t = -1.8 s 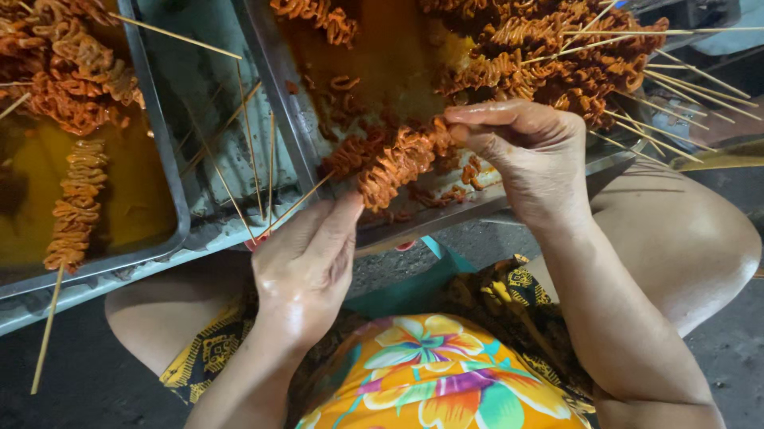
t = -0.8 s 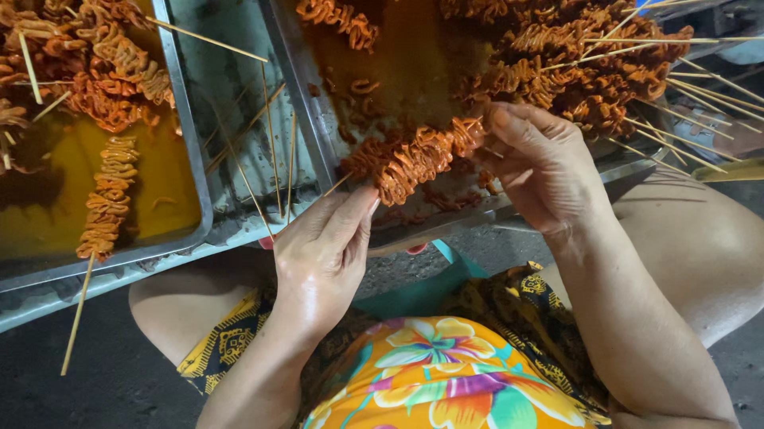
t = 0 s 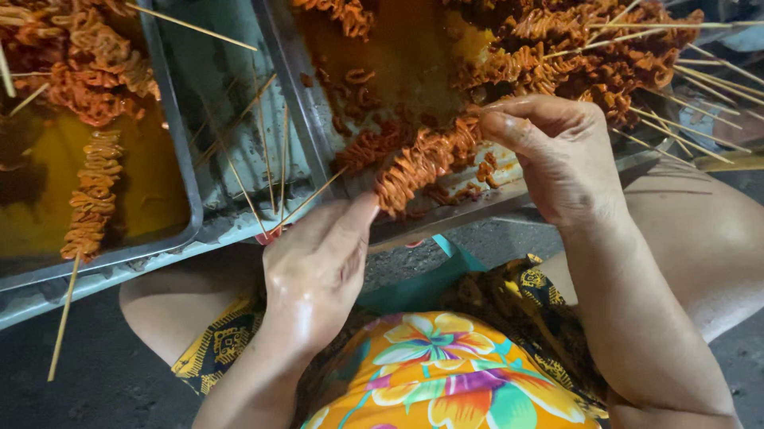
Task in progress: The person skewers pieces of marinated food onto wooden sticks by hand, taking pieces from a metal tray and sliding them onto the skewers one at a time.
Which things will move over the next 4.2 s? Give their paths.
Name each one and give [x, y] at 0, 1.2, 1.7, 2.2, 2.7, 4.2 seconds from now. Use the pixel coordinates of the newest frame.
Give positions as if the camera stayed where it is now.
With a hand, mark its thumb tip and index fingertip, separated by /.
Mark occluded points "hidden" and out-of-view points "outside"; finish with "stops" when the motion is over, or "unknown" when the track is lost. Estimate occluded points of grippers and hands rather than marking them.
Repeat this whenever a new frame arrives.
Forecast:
skewer of orange marinated intestines: [426, 162] [381, 132] [350, 99] [352, 112] [338, 114] [381, 136]
small piece of marinated intestine: hidden hidden hidden hidden [484, 153] [467, 123]
left hand: [361, 223]/[366, 198] [336, 181]/[329, 176] [302, 159]/[297, 149] [302, 169]/[297, 162] [291, 170]/[283, 166] [326, 197]/[320, 181]
right hand: [498, 124]/[491, 114] [455, 189]/[445, 174] [444, 202]/[439, 180] [454, 192]/[449, 175] [501, 150]/[483, 125] [489, 124]/[486, 100]

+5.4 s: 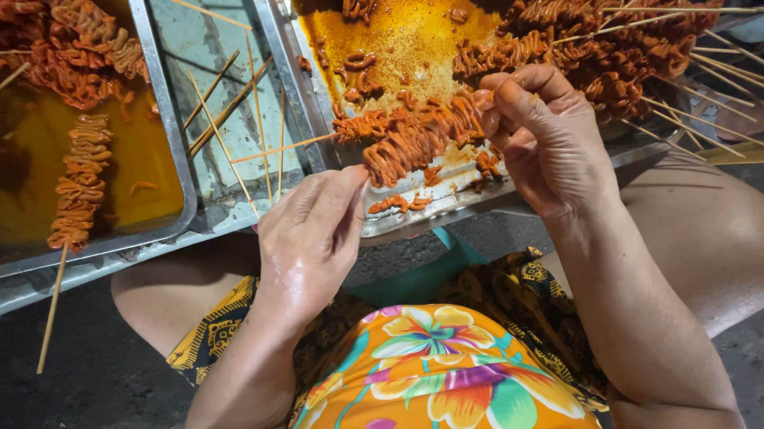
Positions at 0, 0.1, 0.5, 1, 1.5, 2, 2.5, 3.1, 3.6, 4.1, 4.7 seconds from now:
skewer of orange marinated intestines: [423, 137] [420, 132] [417, 130] [419, 133] [421, 132] [425, 125] [432, 135] [436, 124] [412, 130] [415, 128] [422, 133]
left hand: [363, 188]/[360, 171] [363, 185]/[359, 168] [356, 183]/[352, 166] [362, 186]/[358, 170] [362, 186]/[358, 163] [364, 200]/[362, 164] [374, 202]/[370, 168] [376, 203]/[373, 171] [360, 189]/[356, 171] [362, 191]/[357, 171] [363, 195]/[360, 169]
right hand: [514, 91]/[519, 82] [510, 93]/[515, 83] [502, 102]/[506, 78] [505, 95]/[500, 81] [509, 93]/[503, 78] [508, 94]/[513, 76] [513, 106]/[517, 100] [510, 92]/[501, 84] [492, 86]/[478, 81] [492, 99]/[481, 100] [496, 96]/[489, 97]

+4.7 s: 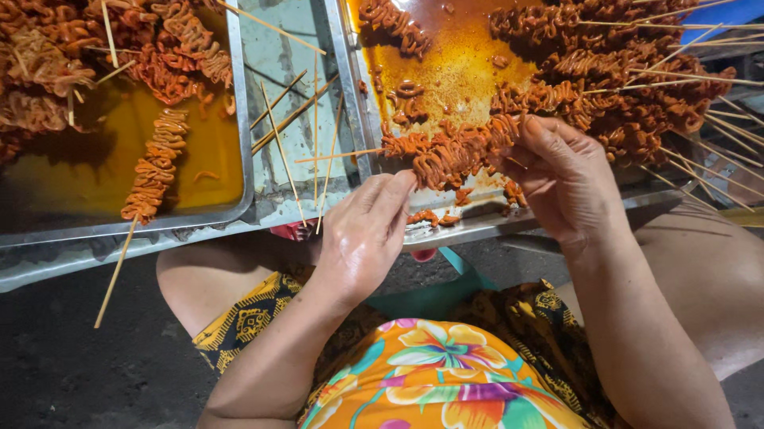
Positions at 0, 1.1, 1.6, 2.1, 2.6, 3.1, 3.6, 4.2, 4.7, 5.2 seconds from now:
skewer of orange marinated intestines: [468, 151] [472, 144] [488, 72] hidden hidden hidden hidden hidden hidden hidden
partly filled skewer of orange intestines: [394, 25] [394, 25] [394, 25] [394, 25] [394, 25] [394, 25] [404, 29] [432, 25] [498, 132] [498, 158]
left hand: [407, 202]/[410, 177] [415, 192]/[414, 180] [373, 185]/[355, 150] [344, 169]/[335, 144] [343, 147]/[339, 128] outside [337, 6]/outside [367, 74]/[366, 63] [427, 185]/[426, 175] [441, 198]/[446, 184]
right hand: [538, 126]/[531, 127] [530, 138]/[519, 119] [493, 83]/[486, 66] unknown

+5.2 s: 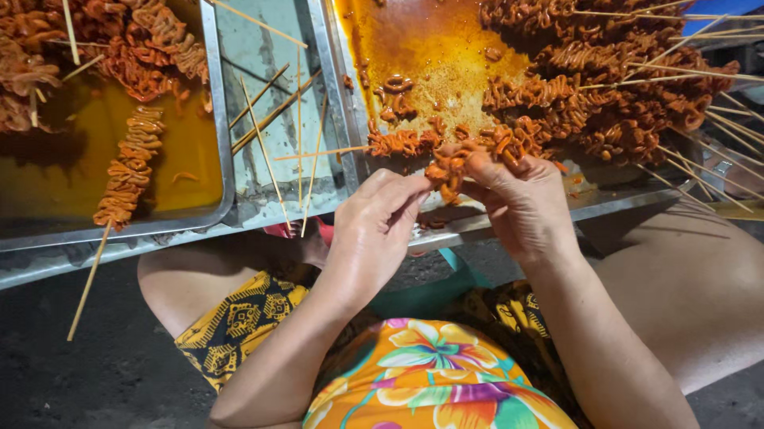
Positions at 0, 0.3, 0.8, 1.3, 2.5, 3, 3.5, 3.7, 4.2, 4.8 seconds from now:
partly filled skewer of orange intestines: [483, 155] [478, 153] [468, 158] [468, 152] [449, 142] [466, 145] [466, 149] [465, 150] [467, 154] [460, 149]
left hand: [423, 198]/[427, 184] [424, 198]/[425, 188] [423, 206]/[427, 188] [425, 192]/[420, 182] [403, 187]/[410, 181] [416, 192]/[417, 182] [412, 191]/[412, 180] [415, 190]/[415, 181] [421, 197]/[418, 185] [416, 201]/[416, 186]
right hand: [480, 161]/[472, 149] [515, 143]/[497, 123] [510, 141]/[487, 133] [459, 188]/[456, 125] [502, 163]/[488, 151] [472, 181]/[465, 165] [471, 181]/[463, 164] [474, 177]/[464, 162] [477, 175]/[462, 164] [486, 168]/[479, 153]

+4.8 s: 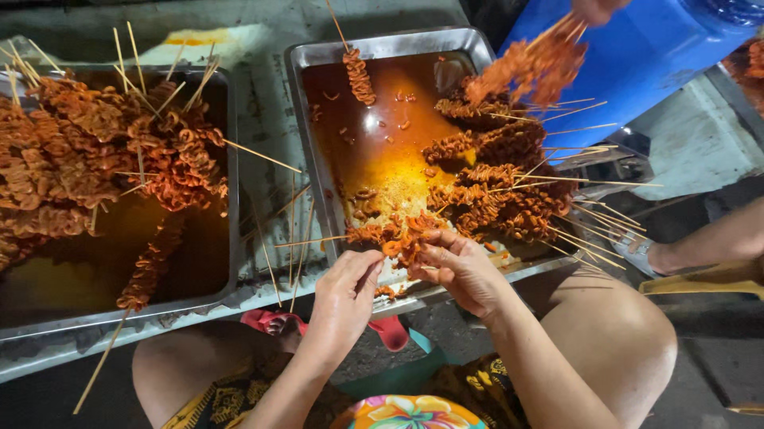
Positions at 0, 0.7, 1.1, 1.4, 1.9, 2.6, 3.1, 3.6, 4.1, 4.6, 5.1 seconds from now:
right hand: [431, 246]/[425, 237] [433, 249]/[422, 244] [430, 252]/[422, 246] [429, 252]/[424, 247] [430, 249]/[421, 248] [468, 214]/[456, 215] [468, 215]/[455, 214] [460, 219]/[454, 218] [468, 218]/[457, 221] [468, 216]/[459, 213] [460, 223]/[455, 220]

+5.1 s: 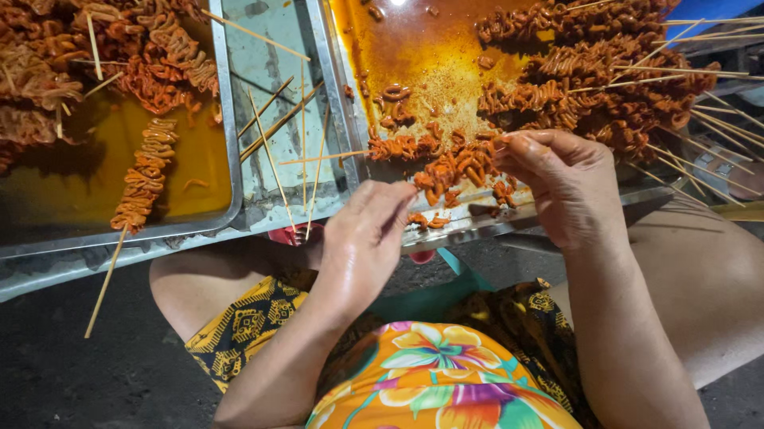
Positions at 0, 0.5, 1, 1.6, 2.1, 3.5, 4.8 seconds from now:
partly filled skewer of orange intestines: [456, 168] [405, 127] [392, 122] [448, 154] [442, 169] [451, 184] [452, 187]
small piece of marinated intestine: hidden hidden hidden [502, 158] [482, 165] [492, 150] [490, 149]
left hand: [411, 207]/[412, 191] [367, 176]/[364, 163] [349, 168]/[343, 158] [384, 188]/[382, 177] [394, 205]/[390, 191] [404, 223]/[401, 210] [411, 233]/[410, 218]
right hand: [523, 144]/[516, 139] [485, 125]/[478, 109] [442, 129]/[450, 120] [511, 163]/[508, 150] [500, 168]/[487, 163] [520, 155]/[504, 143] [520, 153]/[507, 143]

